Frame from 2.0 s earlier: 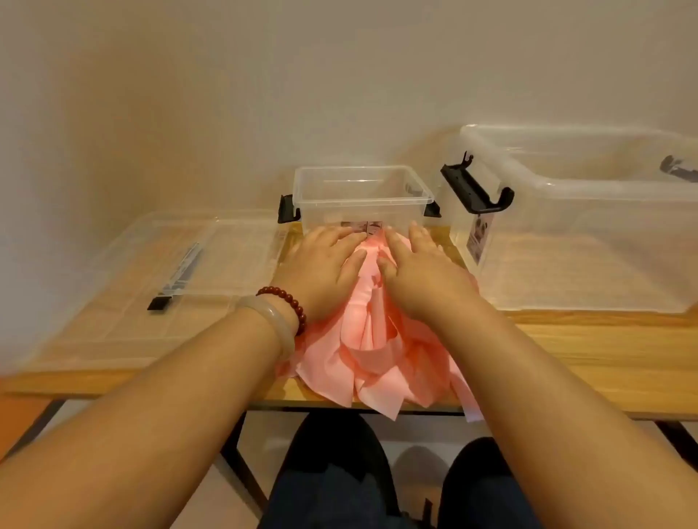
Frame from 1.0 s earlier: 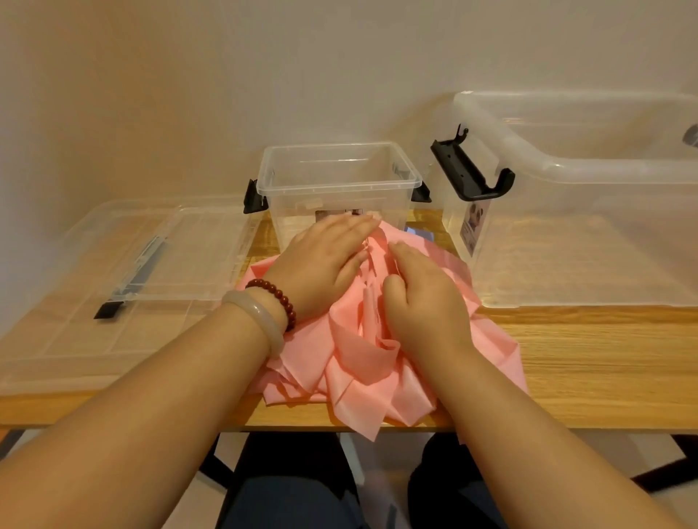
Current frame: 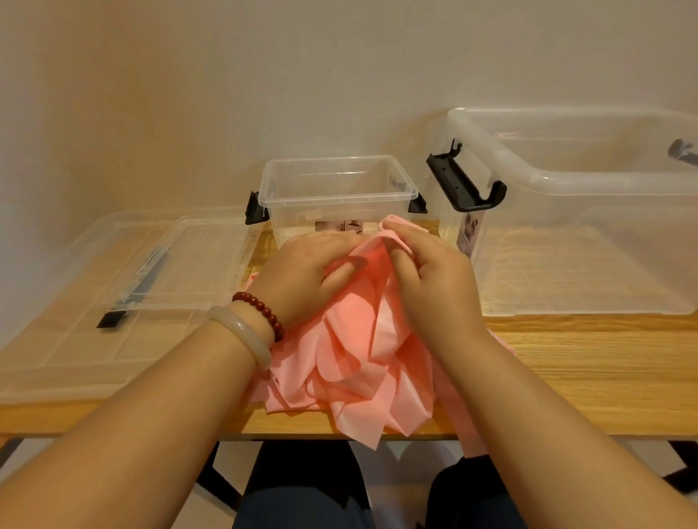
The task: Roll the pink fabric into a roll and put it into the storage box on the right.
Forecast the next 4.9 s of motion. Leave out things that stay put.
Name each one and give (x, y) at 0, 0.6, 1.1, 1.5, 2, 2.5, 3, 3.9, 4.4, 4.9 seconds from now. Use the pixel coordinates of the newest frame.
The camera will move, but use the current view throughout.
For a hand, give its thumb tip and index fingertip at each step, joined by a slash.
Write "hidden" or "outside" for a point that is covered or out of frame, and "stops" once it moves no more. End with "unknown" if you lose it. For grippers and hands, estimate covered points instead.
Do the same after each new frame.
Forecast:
pink fabric strip: (365, 300) (369, 296) (352, 288) (353, 320) (368, 291) (366, 284) (380, 253) (360, 252) (377, 245) (376, 196)
left hand: (362, 259)/(376, 236) (342, 264)/(361, 215) (301, 230)/(310, 220) (361, 267)/(373, 234) (315, 249)/(331, 224) (323, 243)/(343, 215) (301, 208)/(320, 181) (303, 227)/(306, 219) (317, 278)/(333, 221) (301, 122)/(326, 72)
right hand: (393, 242)/(386, 217) (409, 260)/(389, 224) (388, 285)/(386, 255) (371, 283)/(367, 241) (428, 257)/(412, 249) (397, 242)/(397, 219) (434, 204)/(426, 200) (414, 241)/(407, 205) (447, 208)/(425, 187) (444, 215)/(425, 182)

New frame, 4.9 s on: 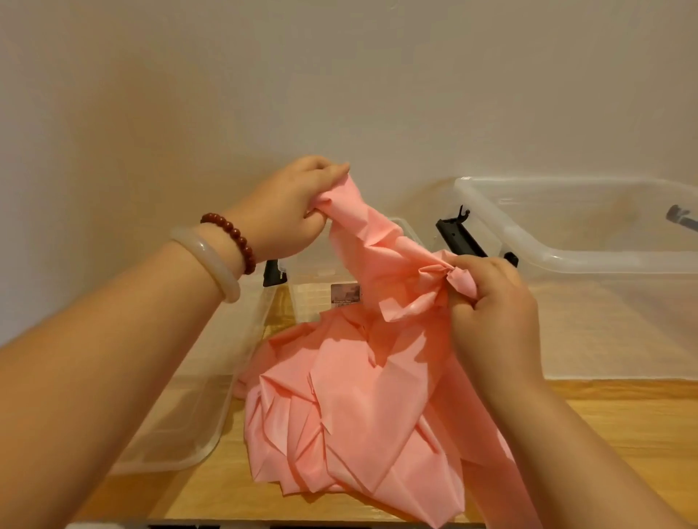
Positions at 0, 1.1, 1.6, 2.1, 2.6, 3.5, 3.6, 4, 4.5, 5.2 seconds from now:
pink fabric strip: (393, 267) (368, 286) (363, 295) (372, 290) (360, 281) (352, 266) (354, 267) (365, 262) (379, 210) (360, 313)
left hand: (322, 200)/(346, 158) (341, 207)/(354, 202) (343, 224)/(357, 227) (314, 208)/(333, 214) (287, 206)/(306, 182) (267, 189)/(285, 188) (266, 194)/(290, 189) (259, 189)/(279, 192) (313, 138)/(333, 114) (338, 267)/(340, 262)
right hand: (459, 286)/(439, 254) (385, 300)/(374, 280) (415, 258)/(399, 247) (381, 348)/(372, 359) (422, 252)/(411, 247) (416, 235)/(421, 222) (368, 325)/(396, 250) (452, 258)/(437, 249) (439, 263)/(433, 259) (381, 280)/(399, 263)

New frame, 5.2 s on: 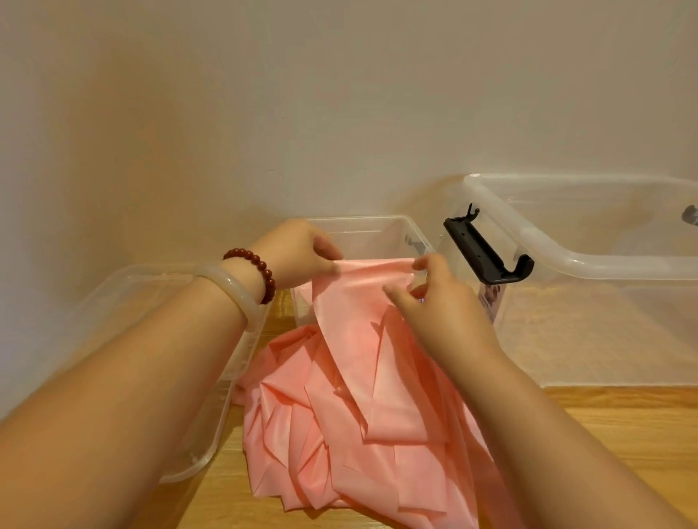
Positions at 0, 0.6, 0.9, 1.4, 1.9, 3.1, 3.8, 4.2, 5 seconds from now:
pink fabric strip: (365, 316) (383, 307) (381, 306) (359, 282) (352, 251) (368, 250) (346, 272) (362, 275) (348, 309)
left hand: (343, 267)/(344, 262) (353, 234)/(340, 220) (358, 260)/(357, 267) (316, 216)/(317, 225) (278, 180)/(288, 186) (328, 205)/(297, 152) (349, 228)/(311, 152) (324, 215)/(308, 169) (342, 270)/(336, 246)
right hand: (388, 282)/(407, 264) (407, 244)/(401, 224) (420, 258)/(408, 239) (415, 249)/(414, 243) (410, 212)/(401, 226) (422, 196)/(427, 166) (369, 251)/(397, 218) (402, 217)/(396, 206) (373, 262)/(384, 246)

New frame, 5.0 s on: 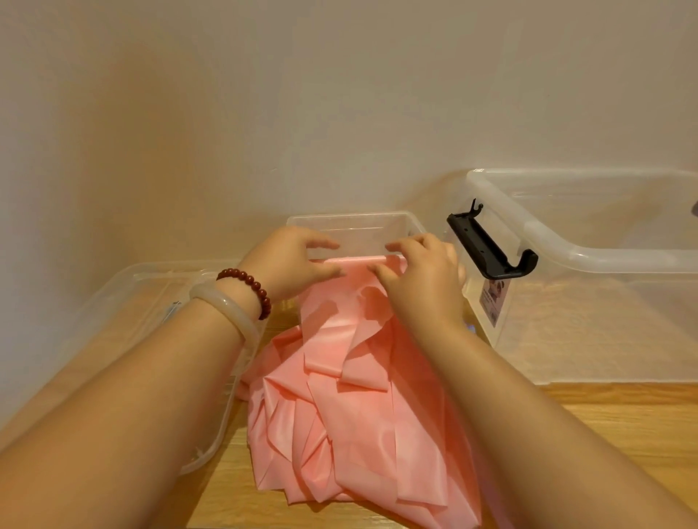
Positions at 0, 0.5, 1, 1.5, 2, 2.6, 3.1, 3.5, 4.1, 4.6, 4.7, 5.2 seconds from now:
pink fabric strip: (351, 305) (351, 275) (352, 300) (361, 294) (368, 295) (373, 287) (379, 311) (382, 315) (404, 330) (390, 342) (385, 342) (413, 311)
left hand: (345, 266)/(339, 243) (321, 203)/(329, 209) (339, 249)/(338, 246) (333, 251)/(332, 266) (331, 274)/(318, 248) (347, 278)/(306, 246) (344, 310)/(324, 270) (330, 285)/(297, 255) (363, 298)/(283, 255) (357, 354)/(291, 277) (352, 357)/(293, 276) (350, 313)/(293, 267)
right hand: (376, 258)/(387, 242) (400, 205)/(392, 206) (349, 257)/(378, 255) (427, 271)/(414, 256) (416, 269)/(396, 268) (417, 251)/(400, 242) (412, 288)/(406, 282) (436, 298)/(424, 297) (467, 289)/(440, 291) (463, 315)/(454, 301) (418, 338)/(430, 317) (465, 270)/(455, 264)

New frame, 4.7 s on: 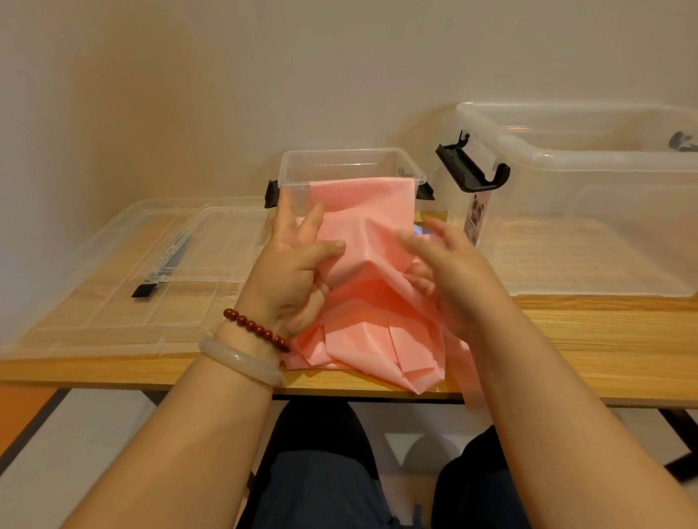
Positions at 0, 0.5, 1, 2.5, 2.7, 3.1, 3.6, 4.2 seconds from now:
pink fabric strip: (369, 240) (393, 213) (368, 225) (360, 220) (362, 220) (361, 190) (360, 205) (352, 193)
left hand: (339, 248)/(289, 182) (338, 207)/(288, 177) (338, 213)/(313, 222) (335, 217)/(305, 192) (345, 224)/(317, 206) (310, 154)/(320, 165) (314, 161)/(319, 157) (310, 178)/(337, 173)
right hand: (396, 233)/(410, 225) (441, 177)/(432, 169) (393, 205)/(405, 200) (383, 212)/(416, 191) (390, 214)/(401, 217) (396, 148)/(396, 162) (382, 168)/(391, 163) (365, 149)/(363, 152)

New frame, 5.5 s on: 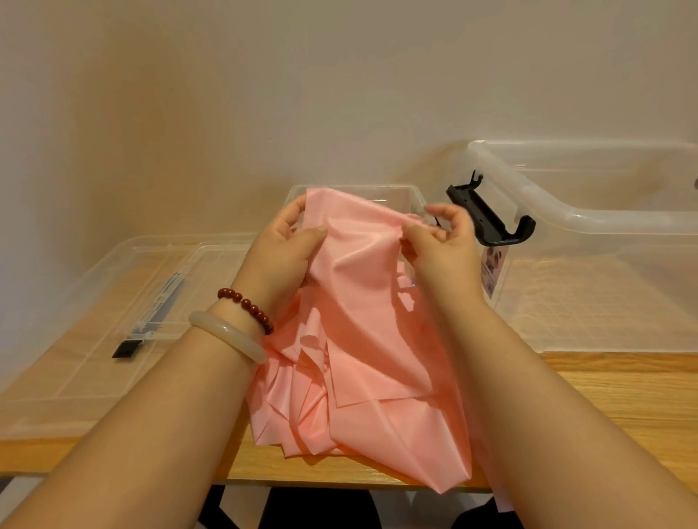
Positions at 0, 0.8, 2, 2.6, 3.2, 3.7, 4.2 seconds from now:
pink fabric strip: (362, 267) (376, 252) (379, 261) (376, 275) (375, 289) stops
left hand: (322, 225)/(329, 195) (345, 244)/(349, 245) (365, 287)/(340, 233) (341, 309)/(345, 305) (329, 305)/(340, 298) (324, 316)/(342, 312) (332, 307)/(336, 310)
right hand: (406, 227)/(422, 209) (408, 239)/(418, 241) (376, 289)/(377, 300) (414, 311)/(410, 308) (419, 302)/(436, 300) (432, 297)/(445, 306) (422, 316)/(419, 310)

